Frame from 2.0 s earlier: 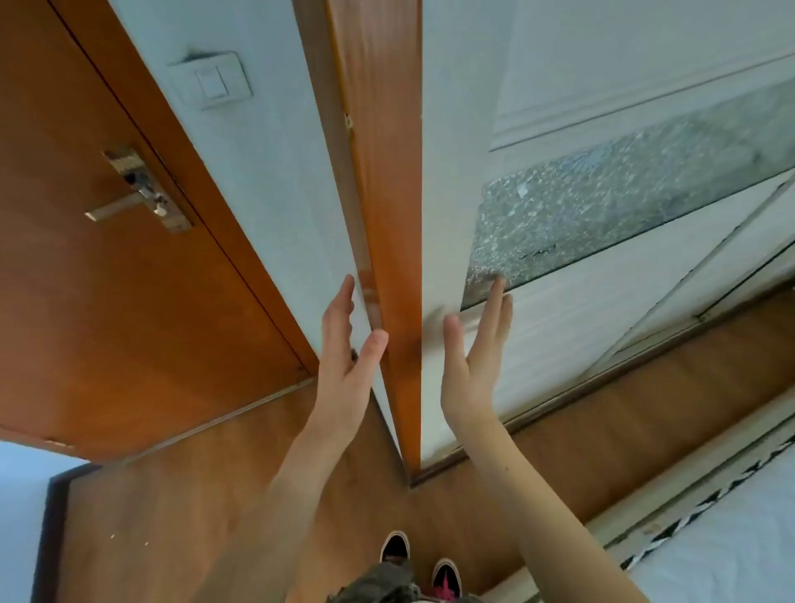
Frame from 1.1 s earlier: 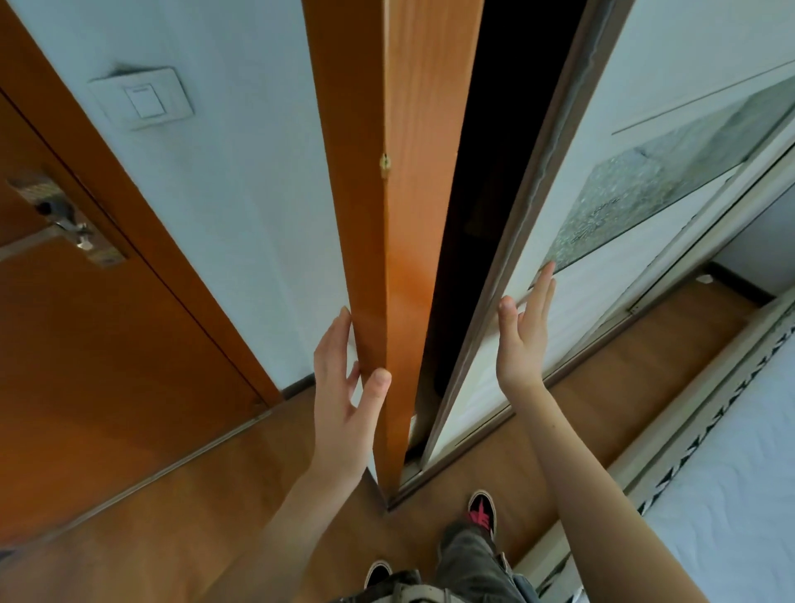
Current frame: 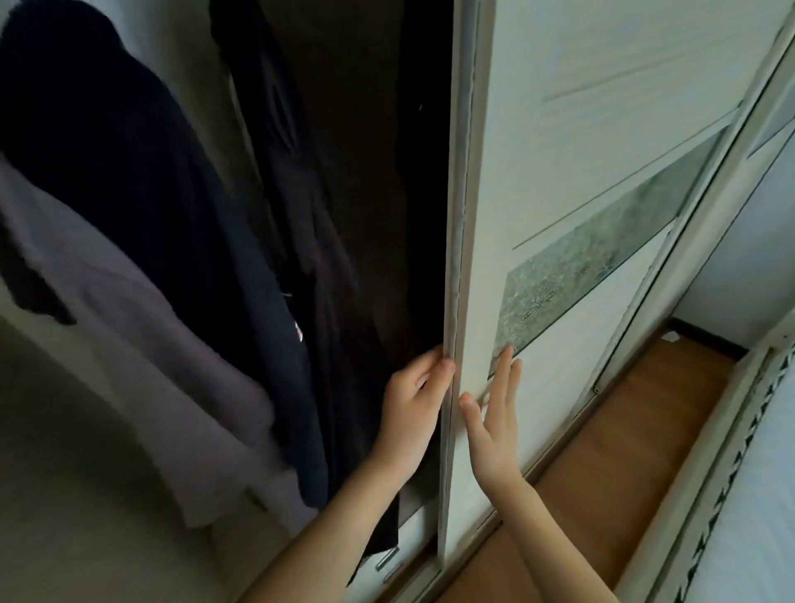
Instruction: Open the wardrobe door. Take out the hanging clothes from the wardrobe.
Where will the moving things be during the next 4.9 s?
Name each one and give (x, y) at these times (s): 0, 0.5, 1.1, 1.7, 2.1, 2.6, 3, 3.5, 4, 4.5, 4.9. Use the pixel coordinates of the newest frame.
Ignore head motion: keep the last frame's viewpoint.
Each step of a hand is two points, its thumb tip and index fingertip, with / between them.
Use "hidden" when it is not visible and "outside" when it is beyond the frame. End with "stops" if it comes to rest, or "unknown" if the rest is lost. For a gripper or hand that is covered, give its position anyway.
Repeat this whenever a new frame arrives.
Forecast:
white sliding wardrobe door: (584, 267) (656, 211) (660, 207) hidden hidden hidden hidden (609, 303) (609, 303) (609, 303) hidden
mauve T-shirt on blue hanger: (161, 373) (161, 373) (161, 373) (161, 373) (161, 373) (28, 288) outside outside outside outside hidden
navy shorts on purple hanger: (161, 211) (161, 211) (161, 211) (161, 211) (161, 211) (105, 222) (142, 288) (344, 554) outside hidden hidden
left hand: (449, 361)/(464, 343) (549, 286)/(563, 284) (559, 276)/(558, 278) (267, 207)/(287, 158) outside outside outside (140, 513)/(156, 541) outside unknown
right hand: (467, 391)/(506, 350) (561, 310)/(584, 287) (569, 300)/(583, 282) (336, 144)/(305, 127) outside outside outside (294, 444)/(282, 478) unknown

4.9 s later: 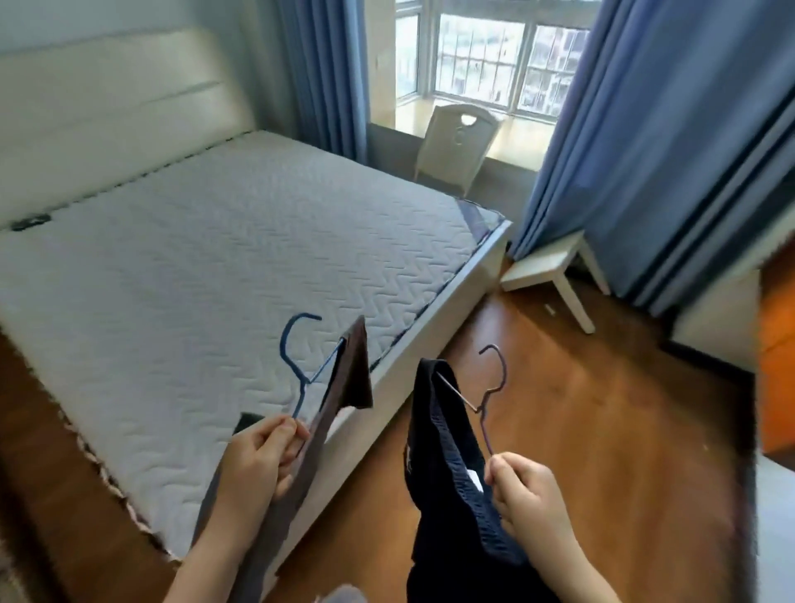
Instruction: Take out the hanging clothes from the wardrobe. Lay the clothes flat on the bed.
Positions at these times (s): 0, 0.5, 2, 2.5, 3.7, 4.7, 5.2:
mauve T-shirt on blue hanger: (298, 479) (468, 336) (492, 169) (448, 169) (408, 225) (436, 222) (436, 222)
navy shorts on purple hanger: (460, 522) (571, 365) (561, 189) (508, 170) (452, 185) (552, 190) (520, 226)
left hand: (291, 421)/(309, 442) (467, 289)/(477, 299) (490, 116)/(496, 116) (420, 118)/(425, 122) (375, 192)/(373, 193) (483, 217)/(485, 219) (468, 288)/(469, 287)
right hand: (490, 462)/(490, 496) (596, 301)/(594, 310) (582, 138)/(580, 135) (514, 126)/(511, 124) (432, 175)/(430, 174) (553, 149)/(557, 153) (521, 177)/(523, 184)

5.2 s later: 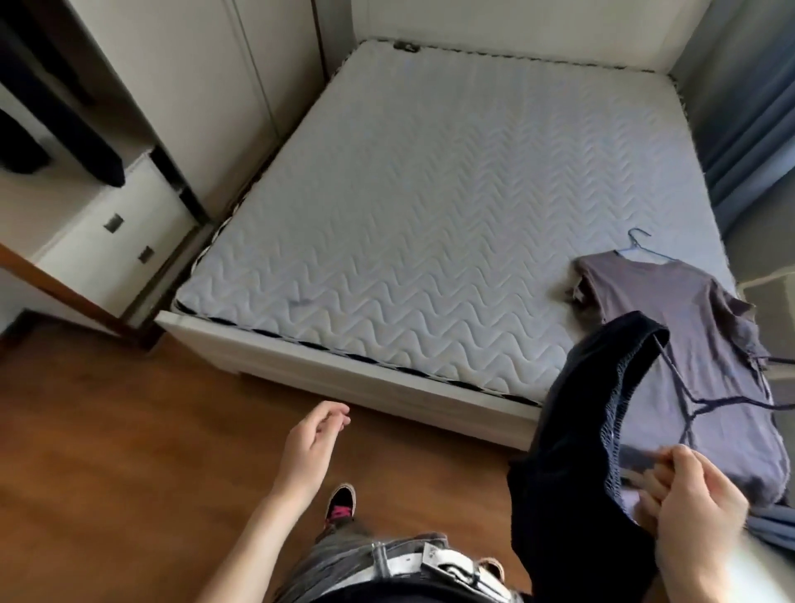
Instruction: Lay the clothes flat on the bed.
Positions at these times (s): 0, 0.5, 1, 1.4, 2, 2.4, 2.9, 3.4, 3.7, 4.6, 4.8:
navy shorts on purple hanger: (578, 485) (514, 416) (486, 296) (502, 314) (495, 281) (494, 275) (493, 278) (487, 280) (467, 254) stops
left hand: (340, 415)/(353, 417) (330, 296)/(339, 299) (432, 233)/(434, 236) (436, 245)/(436, 241) (432, 245)/(436, 236) (432, 245)/(435, 236) (431, 245)/(435, 236) (430, 247)/(436, 237) (434, 220)/(436, 223) (211, 297)/(226, 290) (130, 389)/(143, 374)
right hand: (672, 445)/(649, 456) (589, 394)/(584, 395) (538, 258)/(533, 251) (515, 264)/(510, 256) (507, 230)/(497, 228) (502, 221)/(494, 220) (496, 222)/(492, 223) (495, 223)/(495, 225) (504, 199)/(496, 199) (334, 237)/(324, 242) (246, 253)/(237, 264)

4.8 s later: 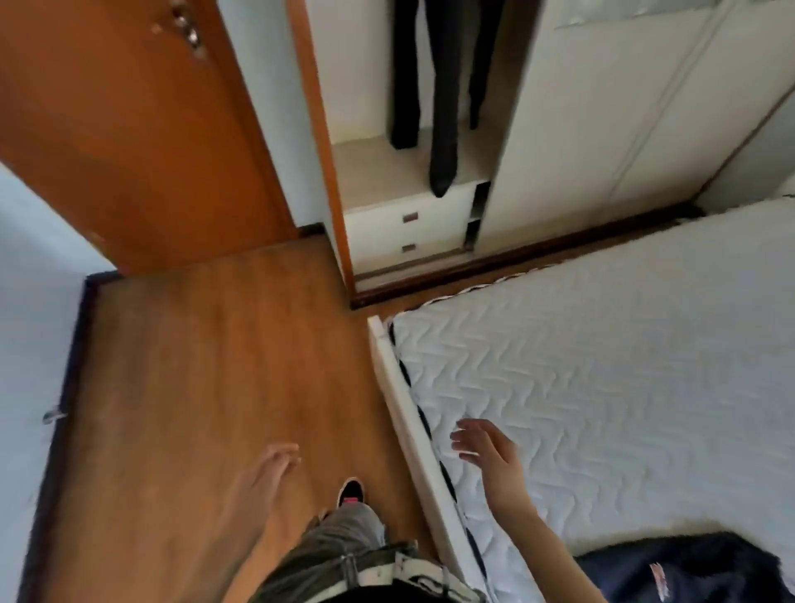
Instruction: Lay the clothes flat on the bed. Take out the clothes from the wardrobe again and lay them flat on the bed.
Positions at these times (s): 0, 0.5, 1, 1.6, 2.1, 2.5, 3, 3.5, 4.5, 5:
black drawstring trousers on purple hanger: (429, 68) (429, 68) (429, 68) (429, 68) (429, 68) (429, 68) outside outside outside (470, 55)
black T-shirt on blue hanger: (484, 56) (484, 56) (484, 56) (484, 56) (484, 56) (484, 56) (484, 56) outside (526, 53) (518, 218)
left hand: (284, 458)/(301, 458) (151, 371)/(167, 368) (226, 223)/(237, 224) (282, 154)/(290, 159) (397, 123)/(401, 128) outside outside outside outside outside
right hand: (473, 433)/(456, 433) (334, 317)/(323, 324) (356, 233)/(346, 236) (378, 160)/(367, 160) (459, 169)/(450, 171) (522, 11)/(511, 11) outside outside outside (525, 8)/(512, 4)

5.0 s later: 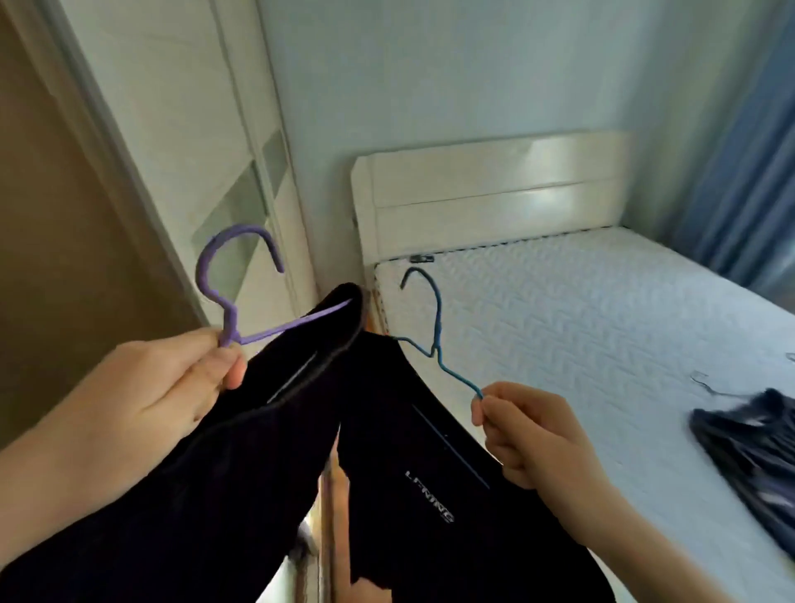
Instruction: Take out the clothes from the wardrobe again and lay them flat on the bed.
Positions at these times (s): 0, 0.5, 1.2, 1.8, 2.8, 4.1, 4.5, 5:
black drawstring trousers on purple hanger: (211, 497) (618, 553) hidden hidden (661, 492) (579, 412) stops
black T-shirt on blue hanger: (447, 497) outside hidden hidden outside (756, 600) (662, 495) (497, 387)
left hand: (227, 336)/(228, 372) outside unknown
right hand: (478, 412)/(474, 434) outside unknown

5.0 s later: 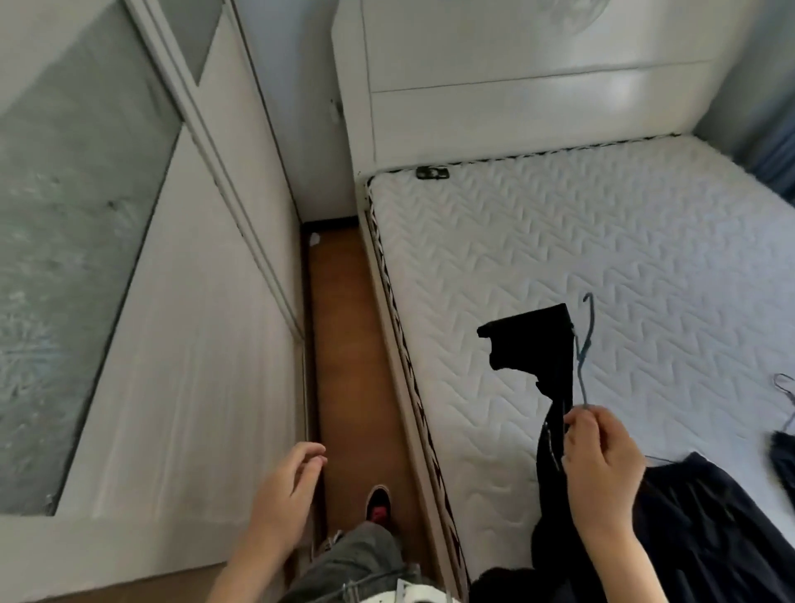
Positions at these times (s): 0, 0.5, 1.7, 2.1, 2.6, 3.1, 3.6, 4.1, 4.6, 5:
black T-shirt on blue hanger: (553, 423) (488, 332) (473, 211) (391, 230) (421, 245) (498, 318) (534, 327) (557, 318) (550, 329) (554, 307)
left hand: (320, 458)/(332, 453) (364, 261)/(374, 263) (464, 147)/(465, 150) (476, 191)/(475, 192) (499, 239)/(511, 251) (534, 283)/(544, 285) (534, 281)/(547, 283) (528, 280)/(538, 285) (527, 280)/(539, 284) (534, 274)/(543, 282)
right hand: (580, 418)/(563, 430) (524, 324)/(512, 331) (467, 199)/(457, 189) (362, 170)/(364, 151) (470, 218)/(468, 201) (555, 304)/(548, 299) (591, 306)/(582, 306) (626, 298)/(618, 294) (618, 303)/(625, 310) (605, 293)/(600, 290)

